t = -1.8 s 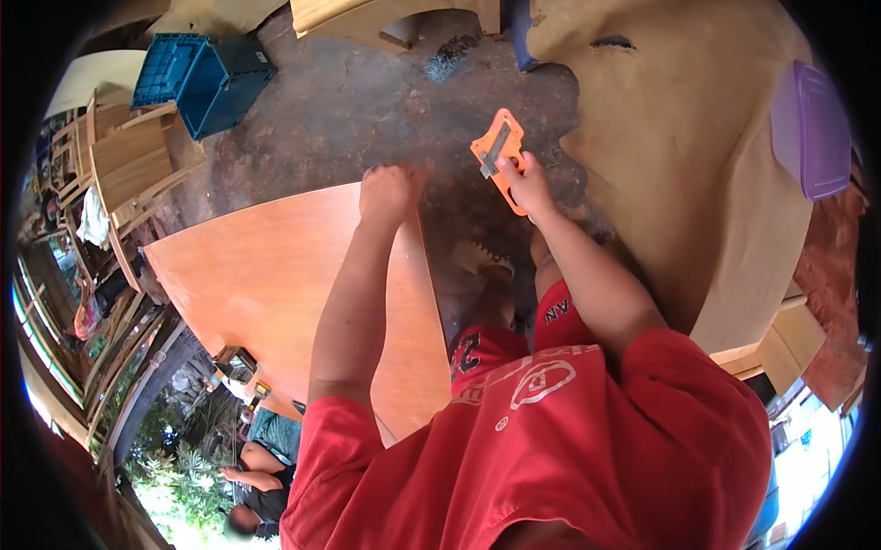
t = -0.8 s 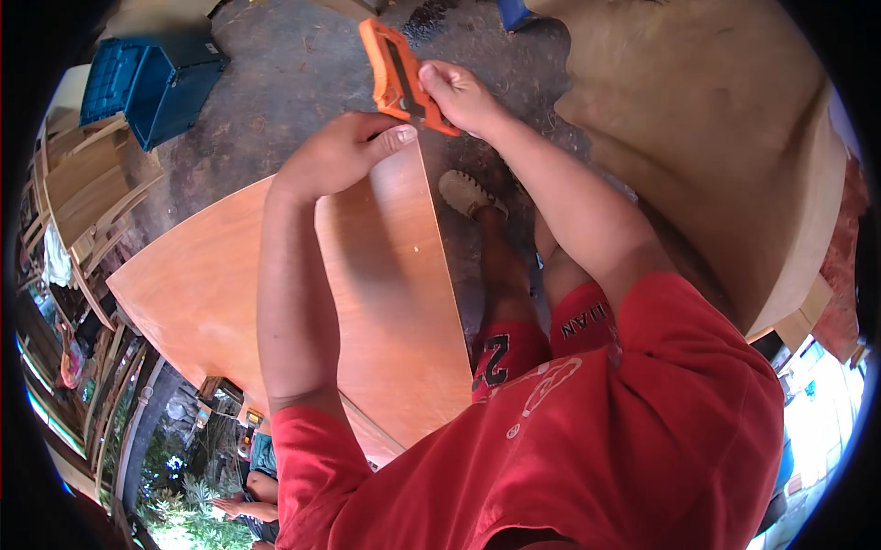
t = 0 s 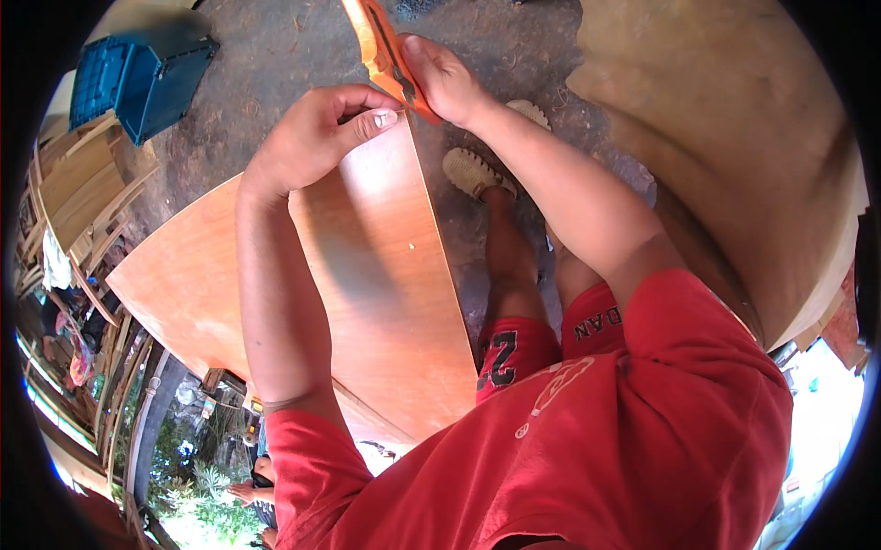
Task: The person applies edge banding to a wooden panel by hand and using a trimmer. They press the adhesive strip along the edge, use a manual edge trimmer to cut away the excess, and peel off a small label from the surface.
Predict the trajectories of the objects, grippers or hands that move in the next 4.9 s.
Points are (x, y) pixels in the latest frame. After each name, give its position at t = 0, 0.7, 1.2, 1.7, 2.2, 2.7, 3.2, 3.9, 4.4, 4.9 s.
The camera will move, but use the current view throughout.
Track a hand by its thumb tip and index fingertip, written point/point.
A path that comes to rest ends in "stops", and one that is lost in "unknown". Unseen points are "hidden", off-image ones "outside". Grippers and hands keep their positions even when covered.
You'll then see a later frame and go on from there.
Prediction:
orange edge trimmer: (385, 58) (349, 65) outside (586, 38) (556, 192) (514, 394) (290, 375) (427, 57) (377, 31) (375, 45)
left hand: (394, 117)/(391, 109) (391, 117)/(379, 108) (465, 170)/(428, 126) (485, 340)/(460, 321) (542, 332)/(488, 300) (466, 400)/(453, 374) (300, 358)/(286, 339) (456, 54)/(437, 81) (400, 51)/(404, 70) (381, 64)/(395, 85)
right hand: (402, 41)/(374, 57) (370, 46)/(356, 67) outside/(466, 3) (559, 37)/(559, 45) (510, 190)/(493, 183) (370, 417)/(474, 393) (254, 431)/(298, 399) (482, 75)/(460, 78) (405, 28)/(407, 55) (386, 27)/(399, 69)

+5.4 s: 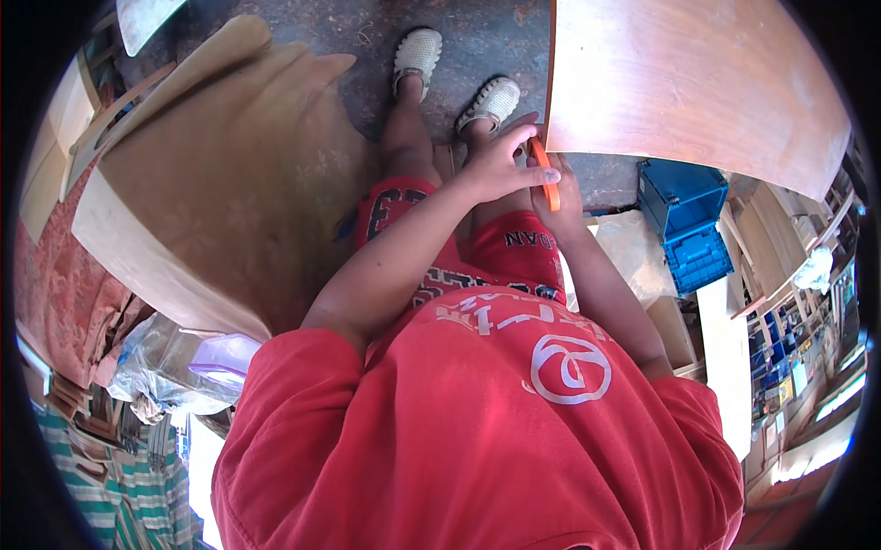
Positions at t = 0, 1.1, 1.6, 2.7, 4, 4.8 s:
left hand: (554, 174)/(541, 128) (558, 124)/(538, 129) stops

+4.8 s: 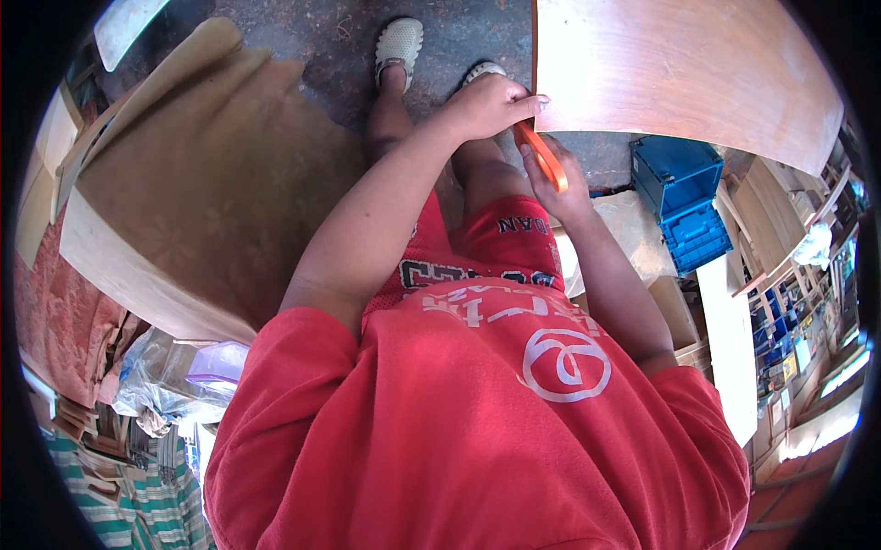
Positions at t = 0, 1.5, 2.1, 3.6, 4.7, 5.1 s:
orange edge trimmer: (542, 155) (547, 156) (544, 169) (566, 182) (664, 237) (639, 132)
left hand: (546, 103)/(524, 109) (547, 101)/(535, 100) (546, 103)/(535, 105) (480, 144)/(473, 143) (652, 135)/(612, 142) (647, 99)/(630, 97)
right hand: (527, 147)/(527, 135) (532, 148)/(532, 138) (533, 164)/(537, 140) (558, 180)/(555, 173) (665, 221)/(693, 206) (633, 162)/(690, 151)

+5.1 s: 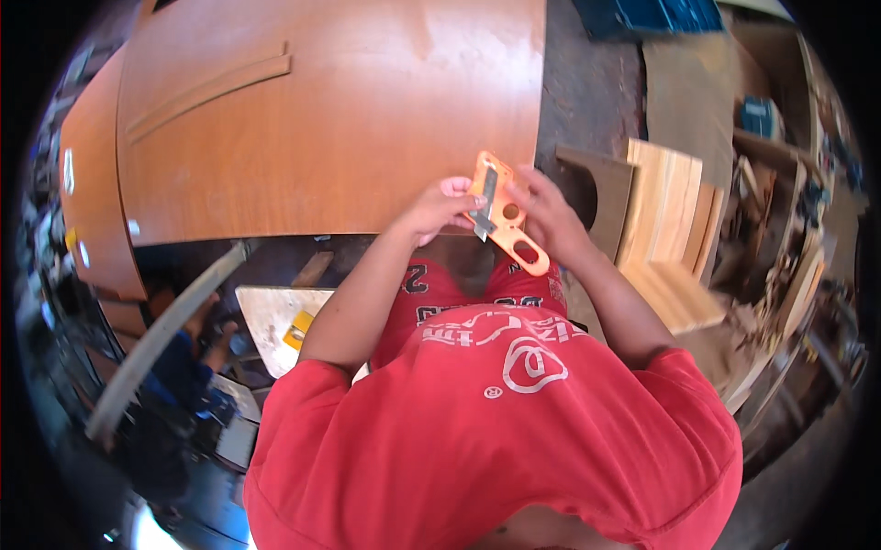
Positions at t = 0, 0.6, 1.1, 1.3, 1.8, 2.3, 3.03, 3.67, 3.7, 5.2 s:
orange edge trimmer: (502, 210) (538, 211) (533, 210) (532, 211) (529, 215) (527, 223) (525, 225) (523, 229) (523, 229) (522, 247)
left hand: (484, 197)/(488, 195) (490, 244)/(524, 189) (490, 237)/(533, 191) (493, 232)/(535, 195) (496, 233)/(542, 198) (497, 232)/(544, 203) (499, 233)/(546, 210) (499, 232)/(545, 211) (498, 232)/(545, 211) (503, 235)/(526, 226)
right hand: (524, 212)/(508, 186) (540, 215)/(537, 207) (527, 214)/(528, 213) (525, 212)/(527, 215) (528, 212)/(532, 209) (530, 219)/(532, 216) (528, 222)/(531, 221) (528, 227)/(530, 226) (528, 227)/(530, 227) (523, 241)/(517, 246)

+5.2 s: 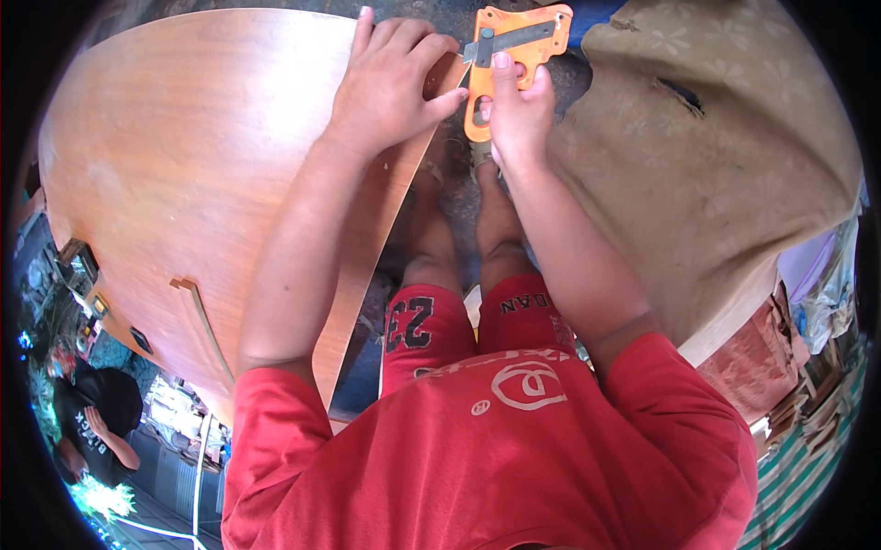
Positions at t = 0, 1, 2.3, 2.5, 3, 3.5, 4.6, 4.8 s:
orange edge trimmer: (511, 58) (506, 87) (560, 143) (577, 135) (597, 143) (599, 145) (658, 70) outside
left hand: (462, 84)/(458, 39) (425, 57)/(450, 47) (483, 73)/(465, 36) (478, 85)/(464, 41) (453, 75)/(456, 63) (446, 72)/(444, 62) (326, 283)/(311, 267) (339, 323)/(348, 323)
right hand: (497, 53)/(506, 65) (495, 87)/(499, 95) (557, 139)/(550, 140) (573, 132)/(565, 134) (589, 141)/(580, 142) (590, 143)/(580, 145) (635, 50)/(636, 60) outside

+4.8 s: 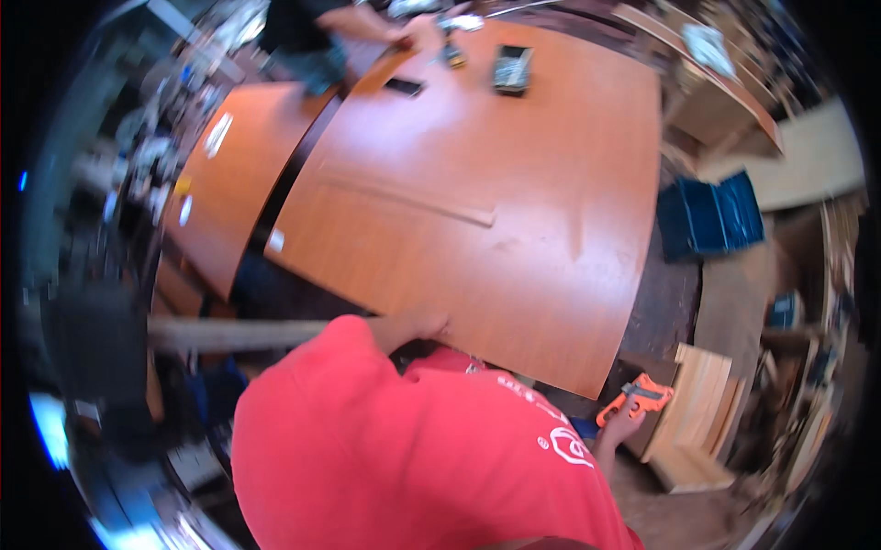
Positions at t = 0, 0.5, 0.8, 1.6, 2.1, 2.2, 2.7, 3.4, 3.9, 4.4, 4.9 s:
orange edge trimmer: (637, 397) (611, 332) (596, 335) (541, 354) (530, 298) (530, 295) (528, 281) (519, 263) stops
left hand: (447, 328)/(442, 332) (426, 372)/(431, 362) (422, 358)/(421, 371) (388, 356)/(393, 352) (398, 303)/(396, 282) (399, 281)/(400, 257) (392, 248)/(412, 214) (388, 247)/(408, 220) (372, 233)/(393, 220) (368, 233)/(396, 222) (363, 234)/(396, 220)
right hand: (634, 392)/(632, 401) (608, 327)/(615, 331) (596, 329)/(605, 335) (542, 355)/(548, 361) (537, 293)/(537, 299) (538, 292)/(537, 298) (532, 285)/(536, 299) (496, 223)/(513, 223) (478, 196)/(497, 191) stops

